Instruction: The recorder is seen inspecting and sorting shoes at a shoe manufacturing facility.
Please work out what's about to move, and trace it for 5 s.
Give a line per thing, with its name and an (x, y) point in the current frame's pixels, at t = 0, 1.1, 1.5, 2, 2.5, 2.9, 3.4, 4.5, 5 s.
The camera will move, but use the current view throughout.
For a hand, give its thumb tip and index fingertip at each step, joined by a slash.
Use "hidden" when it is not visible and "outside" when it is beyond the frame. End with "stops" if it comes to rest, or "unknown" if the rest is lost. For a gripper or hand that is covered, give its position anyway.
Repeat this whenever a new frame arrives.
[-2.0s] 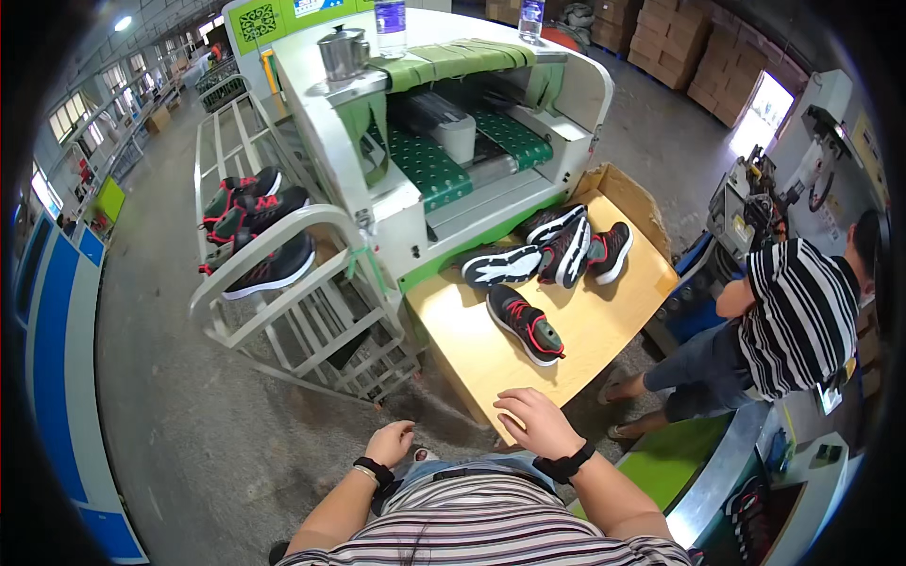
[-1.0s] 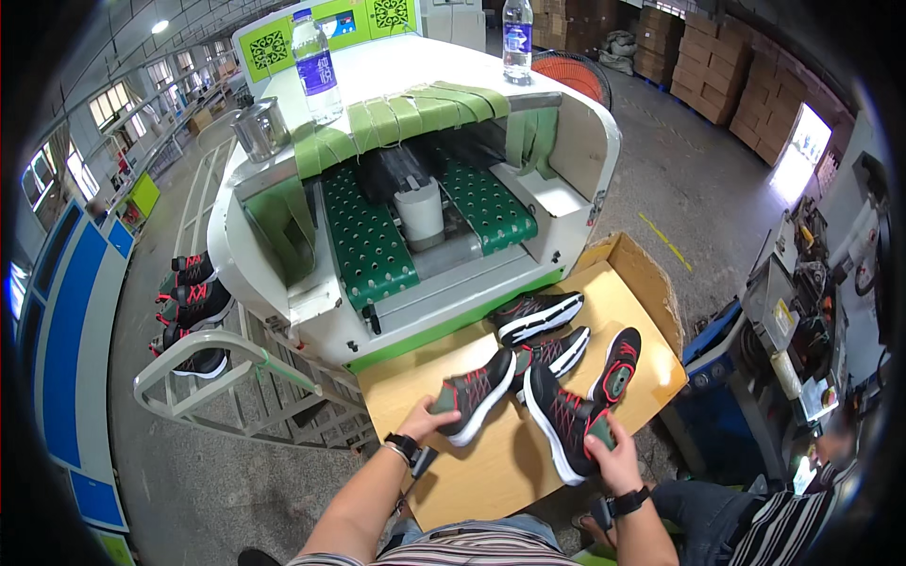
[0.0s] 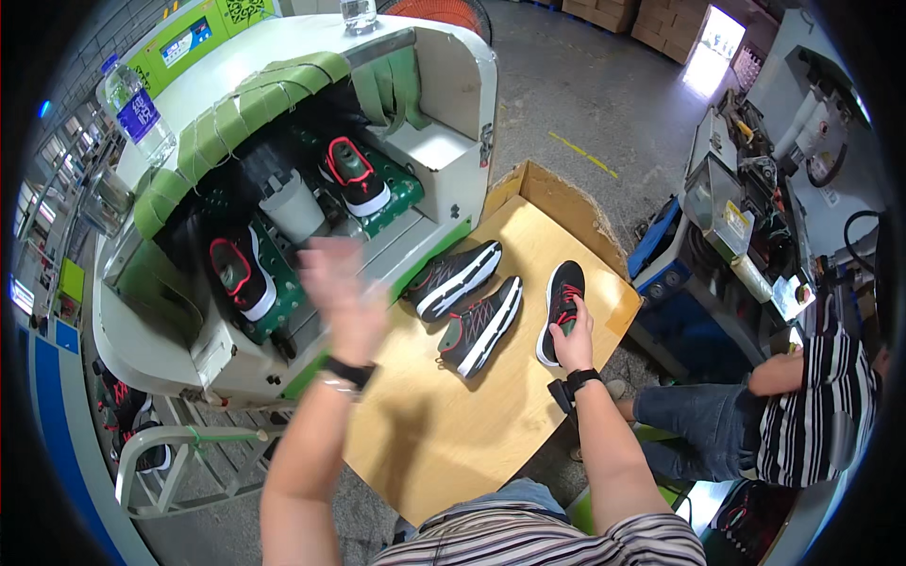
black sneaker with red laces: (483, 327) (409, 437) (340, 409) (257, 309) (256, 299) (195, 228) stops
black sneaker with red laces: (562, 311) (458, 421) (457, 439) (355, 298) (263, 195) stops
black sneaker with red laces: (456, 280) (456, 280) (456, 280) (456, 280) (456, 280) (465, 289) (504, 337) (405, 437) (407, 416)
black sneaker with red laces: hidden hidden (391, 358) (391, 358) (391, 358) (434, 344) (390, 432) (354, 446) (354, 446)
black sneaker with red laces: hidden hidden hidden hidden hidden hidden hidden (394, 357) (437, 375)
left hand: (376, 294)/(353, 251) (432, 474)/(389, 441) (359, 431)/(310, 389) (281, 312)/(227, 296) (272, 289)/(222, 278) (415, 365)/(424, 310) (405, 463)/(388, 436) (429, 449)/(386, 421) (477, 437)/(410, 418)
right hand: (555, 332)/(581, 299) (485, 449)/(495, 404) (488, 460)/(495, 414) (439, 304)/(450, 246) (462, 232)/(477, 208) (520, 309)/(517, 278) (557, 330)/(535, 297) (419, 327)/(438, 272) (484, 406)/(488, 358)

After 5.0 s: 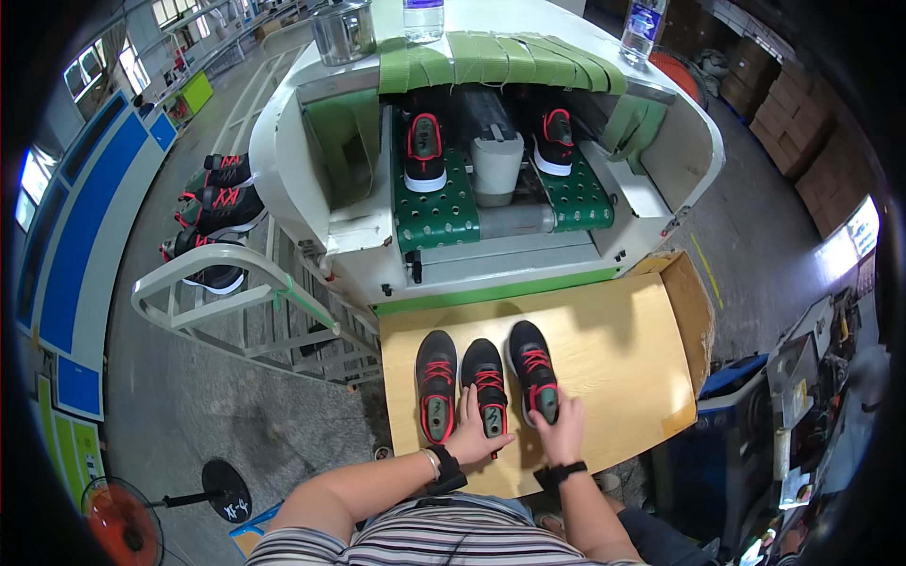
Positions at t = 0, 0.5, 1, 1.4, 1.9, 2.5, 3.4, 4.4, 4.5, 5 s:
black sneaker with red laces: (484, 386) (487, 312) (435, 203) (440, 133) stops
black sneaker with red laces: (535, 371) (571, 308) (569, 179) (558, 133) stops
black sneaker with red laces: hidden hidden hidden hidden hidden (643, 394) (562, 364) (480, 382) (481, 380) (481, 374)
left hand: (511, 437)/(468, 387) (470, 351)/(447, 290) (457, 223)/(407, 178) (455, 394)/(421, 353) (450, 409)/(432, 372) (446, 411)/(431, 374) (450, 416)/(433, 380) (454, 406)/(436, 371) (455, 403)/(440, 368) (497, 406)/(492, 372)
right hand: (531, 416)/(563, 383) (579, 347)/(605, 321) (567, 224)/(611, 197) (494, 472)/(502, 429) (483, 464)/(495, 424) (472, 459)/(483, 432) (543, 355)/(583, 342) (470, 395)/(488, 363) (471, 391)/(488, 363) (509, 385)/(526, 358)

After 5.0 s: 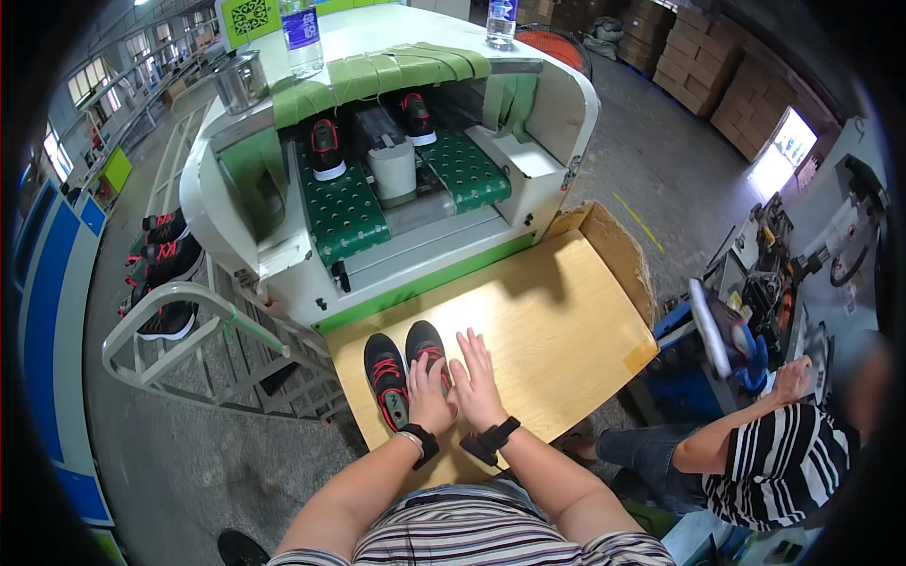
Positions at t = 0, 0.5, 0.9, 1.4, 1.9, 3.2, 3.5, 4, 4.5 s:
black sneaker with red laces: (428, 362) (431, 366) (429, 365) (431, 365) (353, 200) (334, 169) stops
black sneaker with red laces: hidden (515, 291) (517, 314) (534, 351) (492, 178) (429, 136) stops
black sneaker with red laces: hidden hidden hidden hidden hidden hidden (544, 329) (544, 329) (524, 338)
left hand: (454, 389)/(438, 359) (452, 394)/(441, 365) (450, 391)/(441, 363) (453, 393)/(414, 358) (374, 241)/(328, 197) (412, 393)/(404, 371) (416, 394)/(409, 372) (410, 399)/(404, 374) (417, 409)/(382, 379)
right hand: (453, 363)/(463, 334) (514, 311)/(525, 288) (501, 342)/(513, 316) (514, 356)/(556, 347) (506, 212)/(527, 177) (460, 451)/(460, 410) (460, 457)/(460, 428) (443, 360)/(450, 334) (500, 351)/(547, 338)

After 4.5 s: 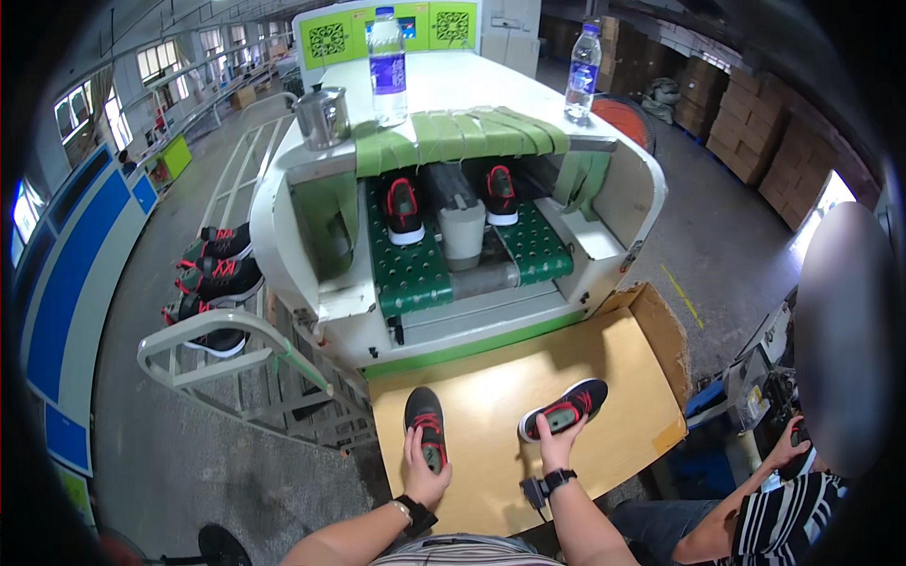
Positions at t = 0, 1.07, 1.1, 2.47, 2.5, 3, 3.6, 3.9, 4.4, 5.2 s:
black sneaker with red laces: (426, 427) (393, 242) (393, 242) (393, 242) (393, 242) (393, 242) (393, 242) hidden hidden hidden
black sneaker with red laces: (563, 410) (496, 220) (496, 220) (496, 220) (496, 220) (496, 220) (496, 220) hidden hidden hidden
black sneaker with red laces: hidden hidden hidden (520, 400) (513, 408) (482, 405) (450, 430) (469, 424) (461, 423) hidden
left hand: (447, 462)/(418, 428) (428, 330)/(392, 297) (436, 368)/(403, 332) (452, 491)/(437, 453) (451, 490)/(436, 452) (449, 486)/(437, 446) (342, 525)/(333, 521) (309, 524)/(305, 521) outside (209, 483)/(210, 485)
right hand: (536, 419)/(583, 411) (504, 319)/(525, 288) (488, 366)/(504, 335) (500, 436)/(517, 407) (505, 439)/(526, 411) (476, 412)/(490, 385) (449, 444)/(472, 414) (465, 442)/(488, 416) (348, 489)/(358, 476) (343, 437)/(350, 440)

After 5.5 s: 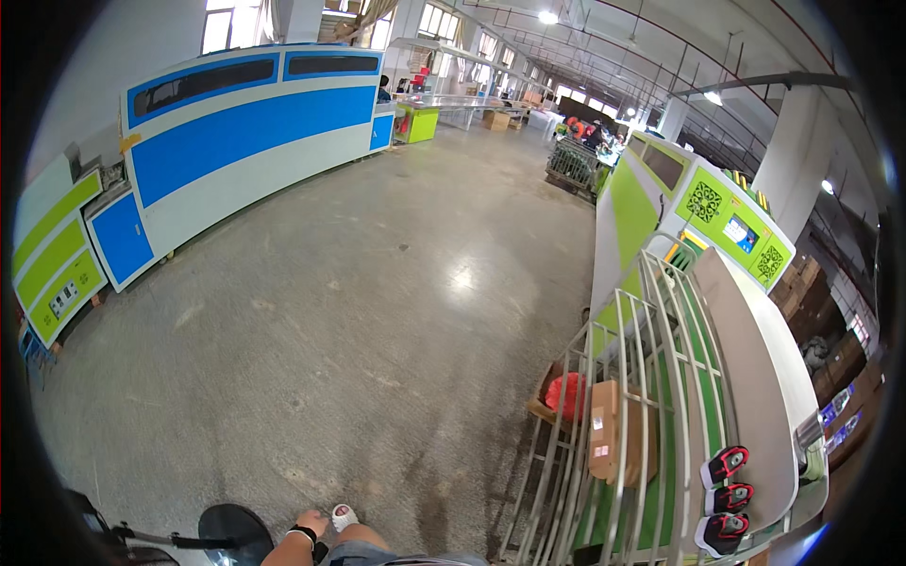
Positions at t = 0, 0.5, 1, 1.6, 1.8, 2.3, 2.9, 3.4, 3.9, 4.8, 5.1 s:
left hand: (328, 520)/(318, 516) (257, 503)/(255, 502) (249, 396)/(246, 401) (257, 309)/(253, 314) (267, 276)/(265, 280) (301, 290)/(299, 295) (344, 307)/(343, 309) (389, 334)/(392, 334) (435, 338)/(438, 340) (438, 356)/(437, 356) (451, 403)/(459, 402)
right hand: (508, 552)/(509, 554) (423, 472)/(429, 472) (443, 415)/(448, 416) (404, 387)/(410, 394) (389, 382)/(394, 390) (355, 404)/(361, 413) (361, 462)/(367, 466) (330, 480)/(334, 489) (352, 457)/(353, 468) (353, 484)/(352, 495) (316, 511)/(315, 514)

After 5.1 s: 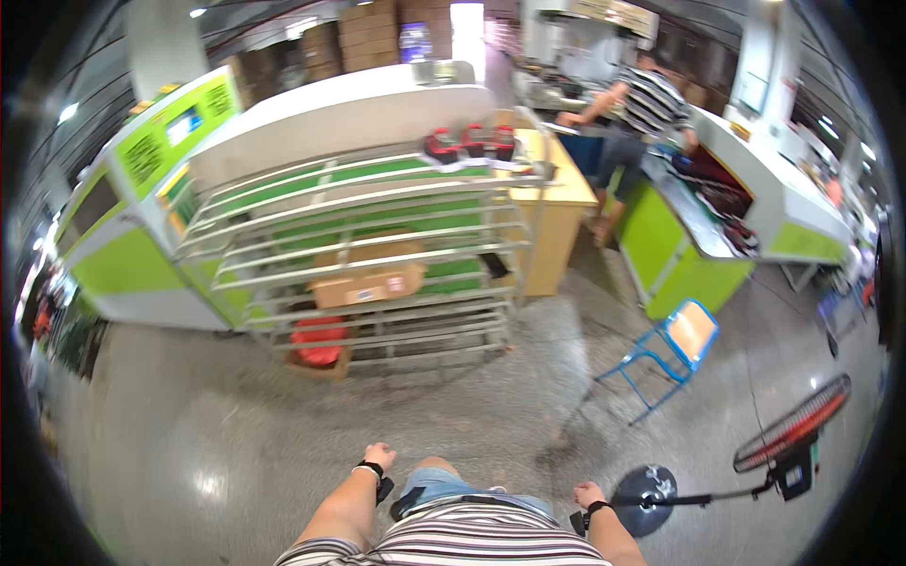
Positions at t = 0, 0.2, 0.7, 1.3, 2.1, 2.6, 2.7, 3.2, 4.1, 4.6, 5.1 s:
black sneaker with red laces: hidden hidden (559, 158) (559, 158) (559, 158) (559, 158) (559, 158) (555, 166) (562, 160) (441, 116) (429, 129)
black sneaker with red laces: hidden hidden (514, 145) (514, 145) (514, 145) (514, 145) (514, 145) (514, 145) (520, 138) (432, 151) (427, 153)
left hand: (398, 453)/(389, 447) (427, 441)/(420, 432) (475, 393)/(469, 389) (546, 341)/(538, 340) (545, 183)/(534, 180) (543, 185)/(541, 191) (542, 187)/(541, 192) (544, 183)/(535, 183) (534, 131)/(517, 134) (457, 131)/(435, 131) (502, 167)/(486, 171)
right hand: (576, 490)/(578, 489) (582, 515)/(583, 515) (578, 529)/(574, 536) (632, 437)/(631, 441) (647, 295)/(647, 297) (625, 244)/(626, 246) (612, 222)/(613, 223) (559, 180)/(567, 185) (573, 163)/(569, 162) (467, 113)/(460, 99) (521, 163)/(518, 144)

